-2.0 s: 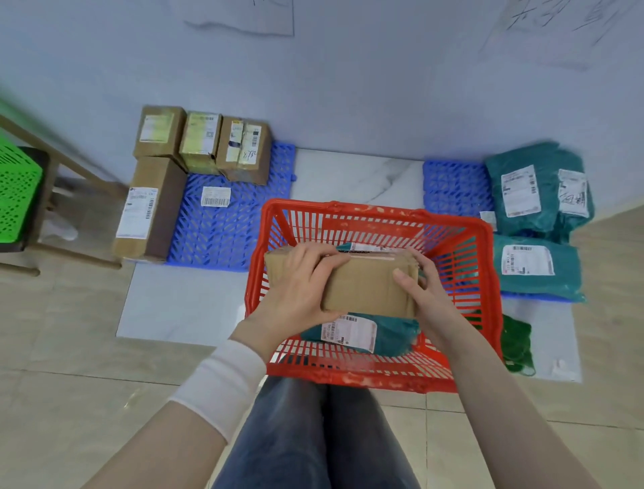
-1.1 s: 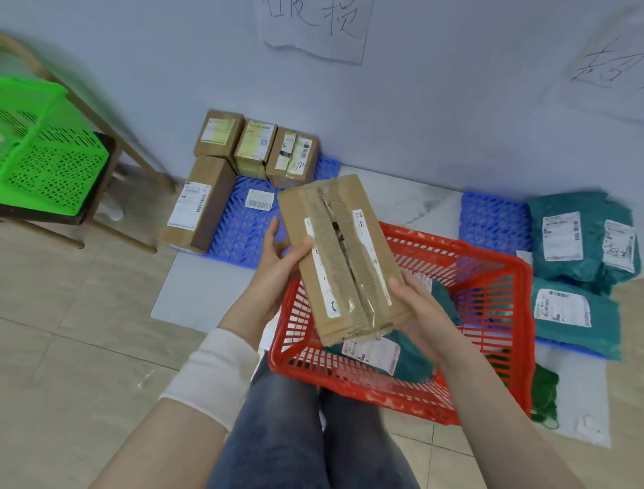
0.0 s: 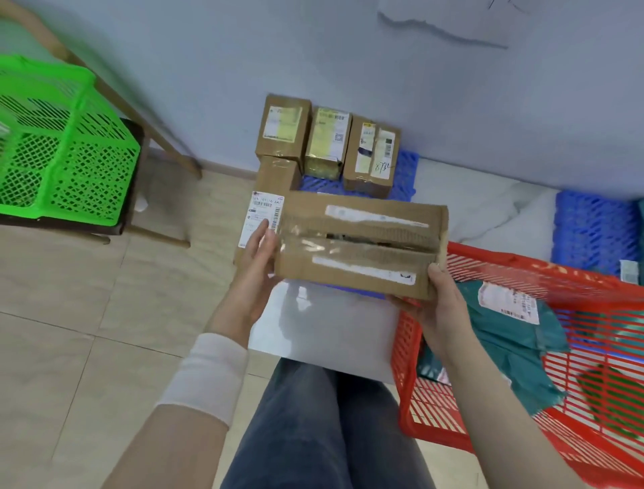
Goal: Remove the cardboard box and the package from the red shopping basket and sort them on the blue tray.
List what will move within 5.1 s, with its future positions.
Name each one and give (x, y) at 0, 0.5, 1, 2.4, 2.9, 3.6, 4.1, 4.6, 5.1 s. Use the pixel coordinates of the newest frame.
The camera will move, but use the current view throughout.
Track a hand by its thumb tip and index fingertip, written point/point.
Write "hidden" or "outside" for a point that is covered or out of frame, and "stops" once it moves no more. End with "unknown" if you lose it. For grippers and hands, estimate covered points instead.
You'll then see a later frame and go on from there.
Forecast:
taped cardboard box with torn labels: (360, 245) (344, 259) (318, 238) (288, 204) stops
teal mailer package: (498, 373) (498, 373) (498, 373) (498, 373) (500, 376) (582, 335) outside outside outside
left hand: (273, 229)/(274, 218) (324, 250)/(309, 227) (299, 257)/(300, 256) (556, 374)/(556, 350) (522, 370)/(516, 351) (606, 368)/(535, 331) outside outside (643, 246)/(615, 235)
right hand: (422, 266)/(410, 253) (375, 283)/(378, 267) (334, 259)/(339, 252) (583, 391)/(587, 364) (534, 402)/(534, 368) outside outside outside outside

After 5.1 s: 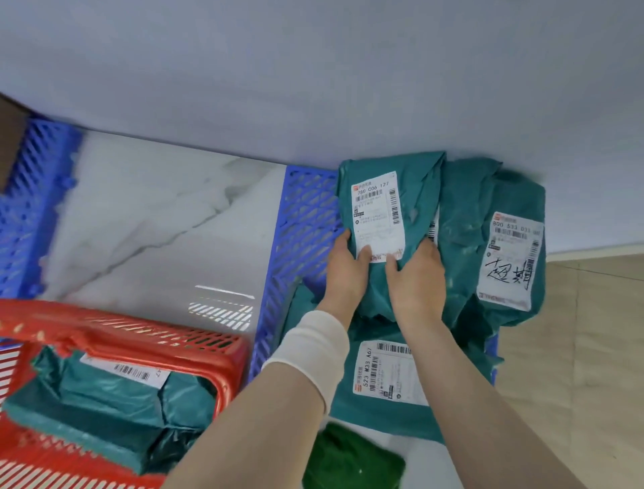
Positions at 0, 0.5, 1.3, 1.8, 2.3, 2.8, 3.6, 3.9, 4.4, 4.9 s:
teal mailer package: (91, 429) (91, 429) (91, 429) (93, 432) outside outside (393, 364) (379, 217) (355, 223) (341, 217)
left hand: (365, 246)/(345, 229) (334, 297)/(328, 256) outside (36, 441)/(32, 383) outside outside (369, 432)/(325, 337) (351, 249)/(339, 219) (327, 233)/(322, 227) (311, 233)/(304, 218)
right hand: (392, 251)/(417, 240) (379, 308)/(413, 268) outside/(49, 480) (113, 471)/(138, 417) outside/(70, 475) outside (399, 434)/(431, 366) (363, 243)/(399, 213) (345, 233)/(382, 214) (336, 230)/(353, 216)

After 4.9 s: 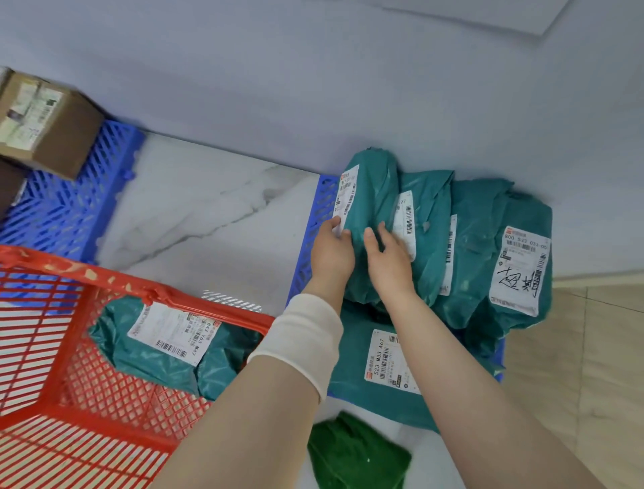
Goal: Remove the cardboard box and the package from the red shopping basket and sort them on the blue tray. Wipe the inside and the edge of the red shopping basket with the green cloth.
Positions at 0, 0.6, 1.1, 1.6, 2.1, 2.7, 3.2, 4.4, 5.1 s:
teal mailer package: (368, 220) (355, 218) stops
teal mailer package: (173, 345) (173, 345) (173, 345) (173, 345) (175, 341) (97, 427) outside (447, 236) (438, 240)
green cloth: (358, 454) (358, 454) (358, 454) (358, 454) (358, 454) (358, 454) (358, 454) (358, 454) (360, 470)
left hand: (344, 230)/(337, 218) (338, 231)/(333, 214) (87, 369)/(109, 325) (12, 393)/(40, 357) (139, 333)/(163, 313) (74, 422)/(118, 370) outside (419, 265)/(388, 234) (334, 476)/(326, 443)
right hand: (366, 229)/(379, 219) (382, 232)/(395, 221) (120, 361)/(164, 320) (55, 424)/(107, 393) (155, 347)/(166, 361) (87, 434)/(105, 424) outside (457, 277)/(506, 269) outside

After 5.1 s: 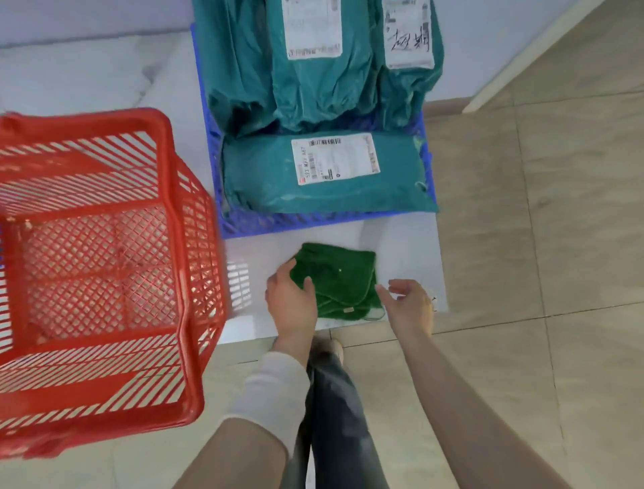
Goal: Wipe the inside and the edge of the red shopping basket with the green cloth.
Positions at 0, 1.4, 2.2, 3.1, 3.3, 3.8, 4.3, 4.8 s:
green cloth: (336, 281) (247, 356) (52, 175) (11, 159) (15, 149) outside outside outside
red shopping basket: (96, 277) (96, 277) (96, 277) (104, 280) (101, 282) (92, 274) (83, 276) (72, 274)
left hand: (304, 277)/(291, 261) (136, 394)/(117, 372) outside outside outside outside outside outside
right hand: (378, 283)/(389, 283) (259, 383)/(230, 349) outside outside outside outside outside outside

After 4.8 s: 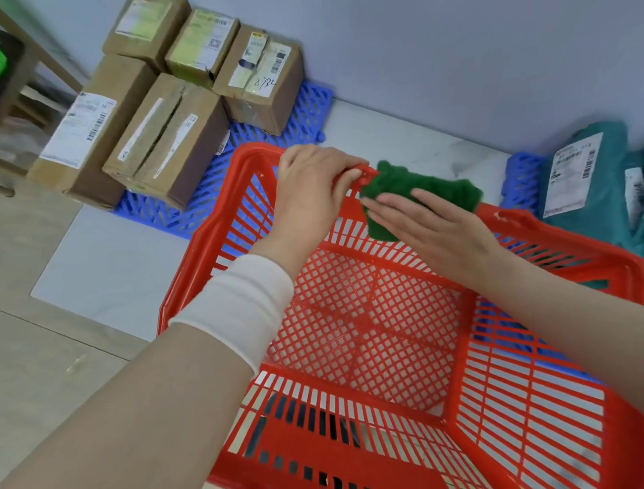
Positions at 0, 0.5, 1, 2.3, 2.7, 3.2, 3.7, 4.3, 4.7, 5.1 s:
green cloth: (415, 200) (467, 244) (497, 224) (467, 218) (596, 297) (462, 257) (441, 195) (297, 168) (306, 248) (265, 238)
red shopping basket: (387, 328) (374, 330) (383, 336) (377, 327) (375, 322) (382, 324) (388, 327) (374, 323) (357, 326) (341, 314)
left hand: (359, 163)/(365, 157) (358, 162)/(367, 156) (356, 161)/(364, 156) (357, 161)/(364, 158) (356, 161)/(363, 158) (356, 165)/(363, 162) (342, 165)/(353, 137) (206, 233)/(217, 223) (199, 227)/(221, 224) (203, 228)/(223, 225)
right hand: (420, 222)/(378, 200) (490, 253)/(488, 237) (491, 242)/(453, 212) (465, 222)/(467, 195) (607, 312)/(631, 301) (494, 267)/(525, 234) (426, 212)/(425, 175) (255, 165)/(265, 131) (311, 229)/(307, 217) (265, 236)/(258, 222)

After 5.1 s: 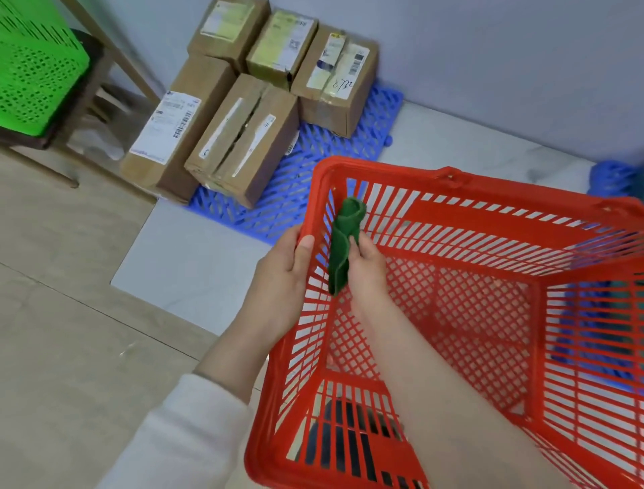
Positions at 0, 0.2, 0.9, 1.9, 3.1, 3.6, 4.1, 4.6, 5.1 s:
green cloth: (345, 242) (342, 225) (366, 275) (349, 242) (412, 458) outside outside outside (508, 482)
red shopping basket: (448, 328) (450, 324) (464, 349) (450, 331) (488, 329) (537, 381) (545, 397) (528, 376) (529, 374)
left hand: (312, 231)/(327, 229) (315, 228)/(331, 224) (315, 224)/(320, 223) (316, 222)/(324, 221) (313, 221)/(309, 219) (343, 453)/(263, 461) (366, 458)/(384, 458) (365, 449)/(362, 429) (364, 448)/(364, 429)
right hand: (347, 240)/(338, 225) (331, 229)/(332, 201) (340, 318)/(338, 317) (332, 249)/(326, 232) (435, 451)/outside outside outside outside/(552, 469) outside/(504, 455)

